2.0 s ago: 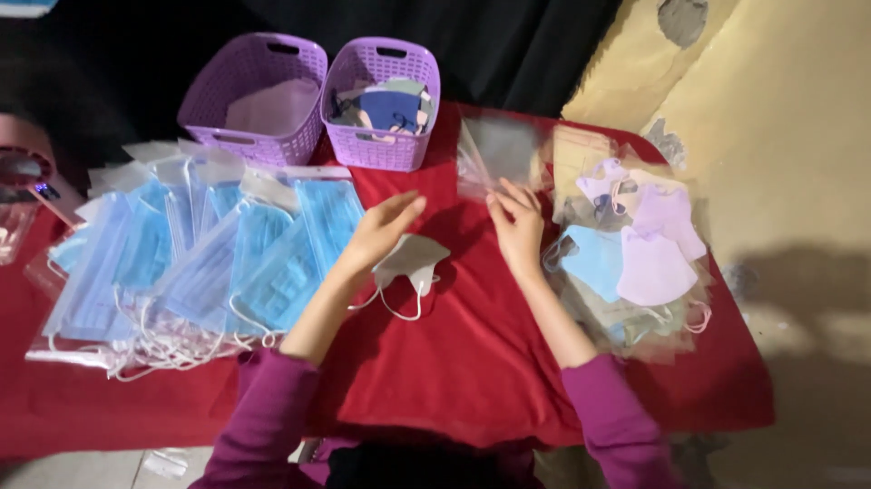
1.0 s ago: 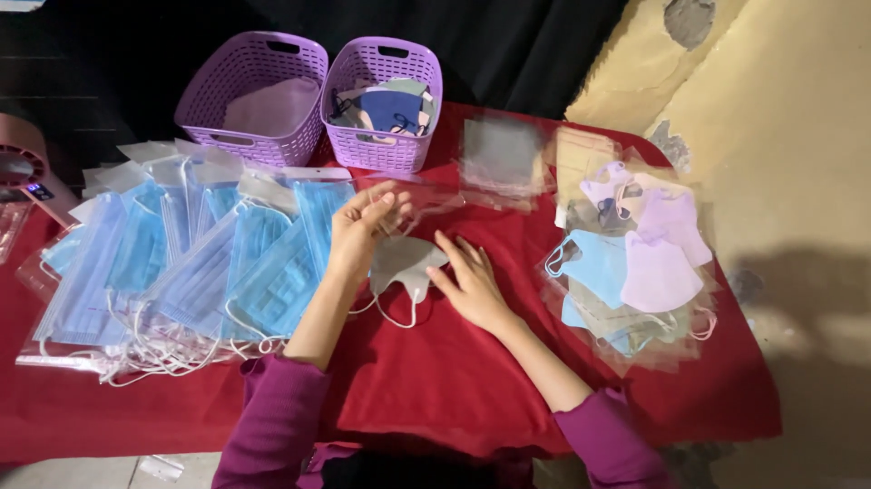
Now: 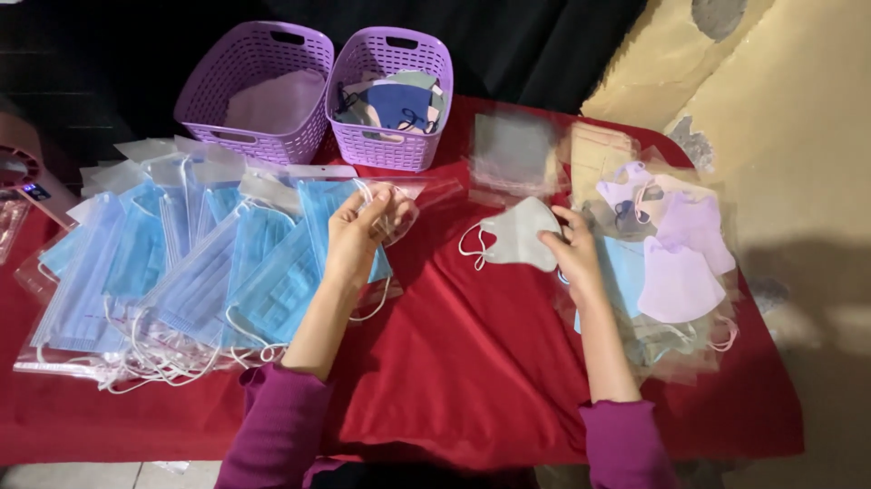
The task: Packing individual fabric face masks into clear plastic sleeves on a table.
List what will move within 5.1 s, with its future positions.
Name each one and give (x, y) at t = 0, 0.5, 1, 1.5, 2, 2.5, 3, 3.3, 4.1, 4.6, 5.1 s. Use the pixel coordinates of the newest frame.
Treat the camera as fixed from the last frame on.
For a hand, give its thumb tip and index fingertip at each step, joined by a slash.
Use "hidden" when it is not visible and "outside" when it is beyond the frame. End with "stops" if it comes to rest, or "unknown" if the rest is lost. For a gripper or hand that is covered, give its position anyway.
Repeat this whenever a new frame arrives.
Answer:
light grey fabric mask: (521, 235) (517, 239) (493, 245) (494, 243) (492, 243) (498, 237) (498, 240) (500, 238) (503, 236) (507, 234) (512, 231)
clear plastic sleeve: (411, 206) (411, 208) (418, 217) (422, 222) (422, 225) (421, 222) stops
left hand: (387, 192)/(387, 186) (395, 195)/(396, 189) (409, 205)/(409, 197) (428, 215)/(432, 199) (417, 208)/(426, 197) (415, 206)/(429, 197) (420, 206)/(435, 208) (420, 205)/(434, 207) (435, 225)/(437, 205) stops
right hand: (540, 233)/(553, 210) (515, 243)/(516, 233) (491, 251)/(488, 240) (492, 248)/(491, 238) (490, 247)/(489, 238) (489, 245)/(490, 239) (489, 242)/(490, 237) (492, 241)/(492, 235) (493, 242)/(500, 226) (498, 241)/(505, 226) (501, 238)/(510, 226)

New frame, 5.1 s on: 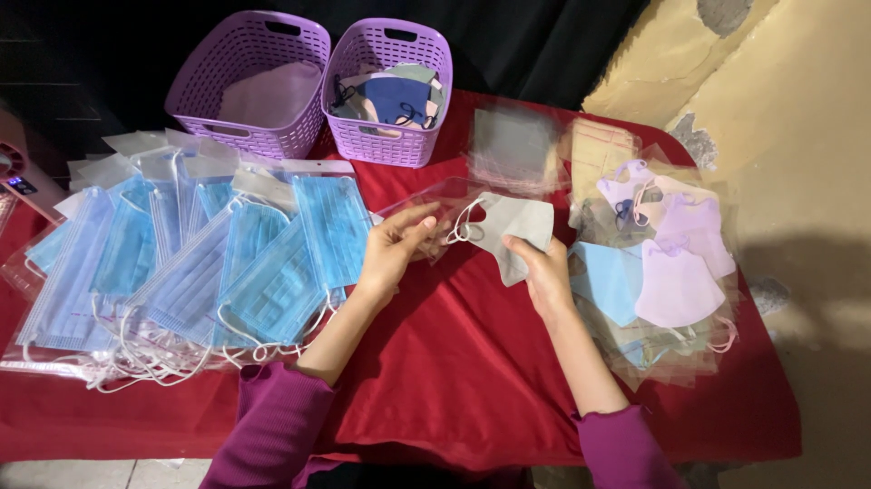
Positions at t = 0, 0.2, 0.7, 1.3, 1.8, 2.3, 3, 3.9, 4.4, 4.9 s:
light grey fabric mask: (514, 231) (505, 236) (490, 244) (485, 238) (475, 227) (459, 236) stops
left hand: (435, 219)/(436, 200) (434, 224)/(435, 206) (470, 243)/(465, 208) (457, 240)/(452, 215) (459, 245)/(451, 228) (424, 211)/(431, 211) (426, 223)/(396, 176) (442, 239)/(408, 178) (427, 224)/(412, 185) (421, 220)/(395, 177)
right hand: (503, 238)/(512, 225) (494, 243)/(503, 231) (477, 250)/(485, 236) (486, 238)/(489, 227) (485, 238)/(486, 226) (483, 245)/(481, 239) (475, 250)/(475, 241) (476, 245)/(477, 235) (474, 247)/(476, 236) (469, 252)/(472, 243)

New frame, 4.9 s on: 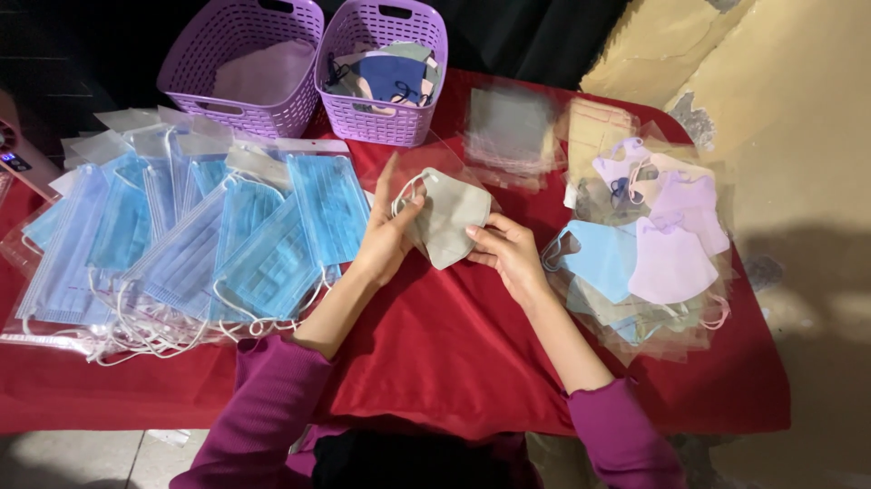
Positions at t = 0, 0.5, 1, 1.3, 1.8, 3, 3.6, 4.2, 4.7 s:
light grey fabric mask: (450, 215) (452, 211) (446, 214) (451, 214) (448, 210) (445, 200) (445, 199) (436, 195) (446, 198)
left hand: (417, 196)/(392, 154) (412, 190)/(381, 149) (419, 197)/(405, 163) (427, 205)/(417, 166) (418, 196)/(403, 159) (438, 218)/(413, 164) (440, 217)/(408, 166) (430, 200)/(425, 185) (416, 200)/(415, 208)
right hand: (466, 229)/(468, 220) (470, 227)/(472, 219) (462, 227)/(466, 221) (465, 228)/(466, 219) (465, 226)/(468, 219) (476, 221)/(475, 217) (470, 227)/(471, 224) (484, 215)/(474, 217) (480, 219)/(486, 211)

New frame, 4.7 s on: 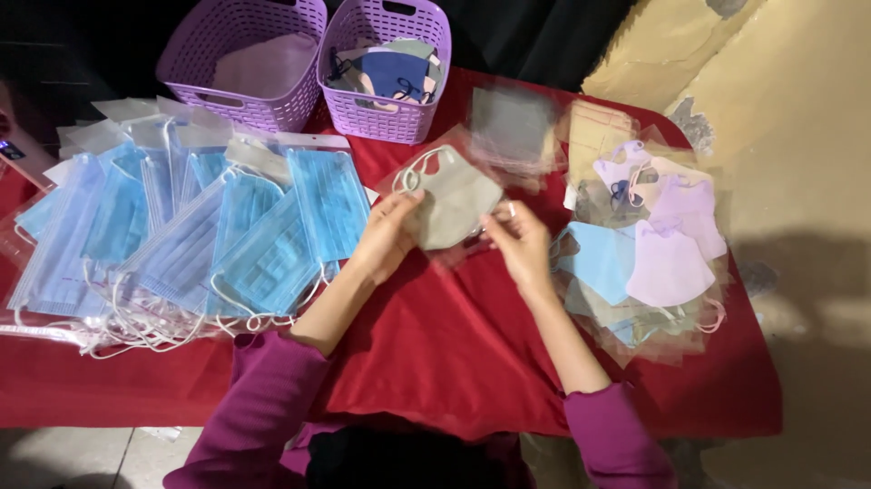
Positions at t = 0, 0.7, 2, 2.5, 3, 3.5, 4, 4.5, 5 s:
light grey fabric mask: (452, 197) (611, 267) stops
clear plastic sleeve: (448, 198) (610, 264) stops
navy blue fabric mask: (396, 72) (396, 72) (404, 75) (397, 83) (453, 22) (425, 217) (423, 222) (436, 231) (421, 224)
clear plastic sleeve: hidden hidden hidden hidden hidden hidden (502, 142) (448, 169) (408, 172)
left hand: (420, 198)/(418, 206) (404, 190)/(414, 170) (371, 64)/(379, 59) (372, 72)/(365, 57) (417, 19)/(416, 4) (392, 198)/(396, 188) (387, 212)/(392, 197) (456, 186)/(437, 172) (392, 165)/(391, 151)
right hand: (483, 218)/(489, 210) (730, 233)/(789, 225) (443, 254)/(442, 226) (443, 253)/(442, 229) (442, 251)/(441, 229) (510, 218)/(504, 202) (516, 156)/(518, 143) (462, 212)/(456, 199) (431, 238)/(436, 212)

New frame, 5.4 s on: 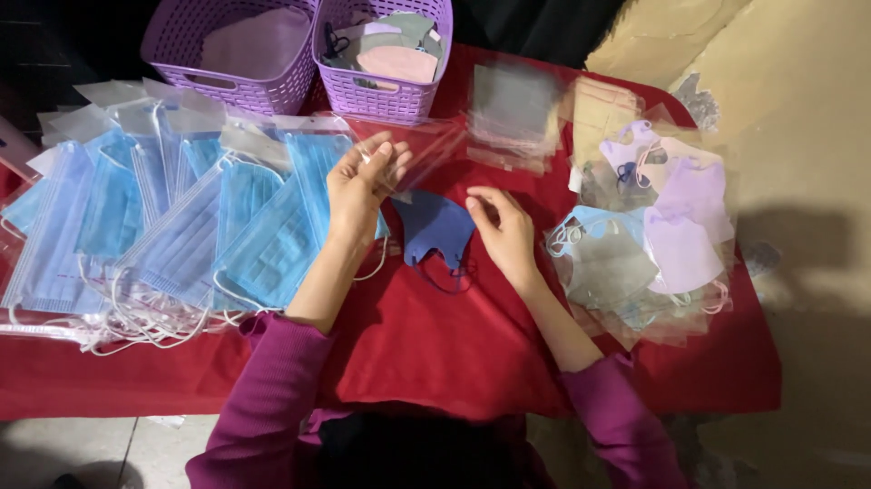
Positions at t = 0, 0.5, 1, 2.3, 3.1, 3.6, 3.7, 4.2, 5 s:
navy blue fabric mask: (434, 228) (425, 233) (424, 248) (505, 189) (514, 193) (503, 195) (504, 195) (485, 185) (465, 176)
clear plastic sleeve: (410, 152) (411, 156) (410, 157) (413, 166) (430, 177) (428, 184) (429, 184) (435, 179) (440, 170)
left hand: (387, 147)/(388, 135) (394, 150)/(395, 138) (396, 152)/(396, 141) (395, 154)/(393, 141) (429, 176)/(426, 155) (446, 185)/(439, 155) (445, 186)/(439, 156) (443, 194)/(429, 152) (452, 198)/(430, 145)
right hand: (469, 202)/(468, 189) (421, 253)/(439, 204) (430, 255)/(440, 225) (504, 188)/(506, 170) (491, 189)/(523, 165) (484, 191)/(497, 174) (488, 190)/(496, 175) (507, 186)/(507, 172) (492, 198)/(493, 192)

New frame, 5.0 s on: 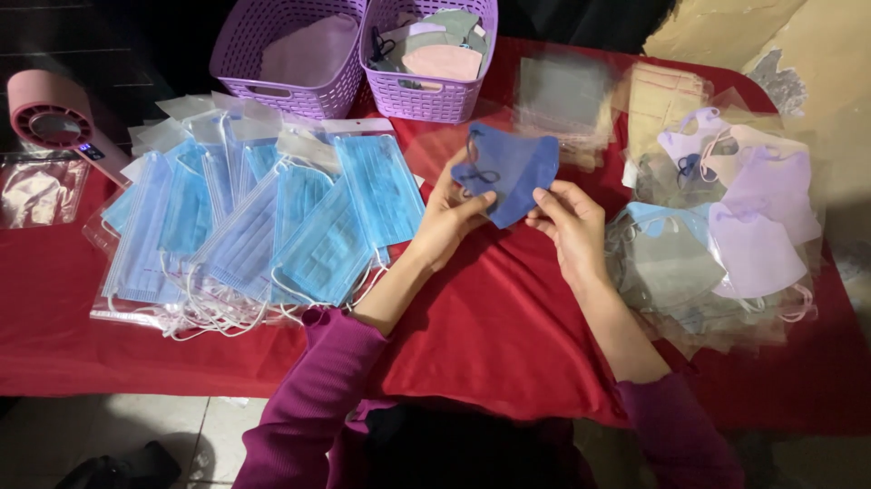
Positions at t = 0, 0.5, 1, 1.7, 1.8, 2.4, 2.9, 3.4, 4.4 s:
navy blue fabric mask: (509, 171) (501, 171) (498, 171) (506, 163) (509, 161) (499, 158) (598, 140) (760, 163) (760, 163)
clear plastic sleeve: (483, 166) (483, 163) (484, 162) (502, 159) (503, 159) (496, 160) (595, 138) (757, 163) (757, 163)
left hand: (495, 195)/(472, 141) (486, 183)/(483, 171) (477, 176)/(481, 166) (487, 174)/(489, 161) (491, 183)/(491, 173) (476, 183)/(472, 171) (476, 185)/(472, 157) (456, 181)/(458, 157) (431, 65)/(428, 43)
right hand: (537, 193)/(537, 187) (535, 194)/(539, 191) (527, 198)/(530, 197) (526, 196)/(531, 199) (530, 194)/(533, 197) (575, 171)/(568, 167) (631, 159)/(646, 156) (798, 192)/outside (496, 230)/(492, 199)

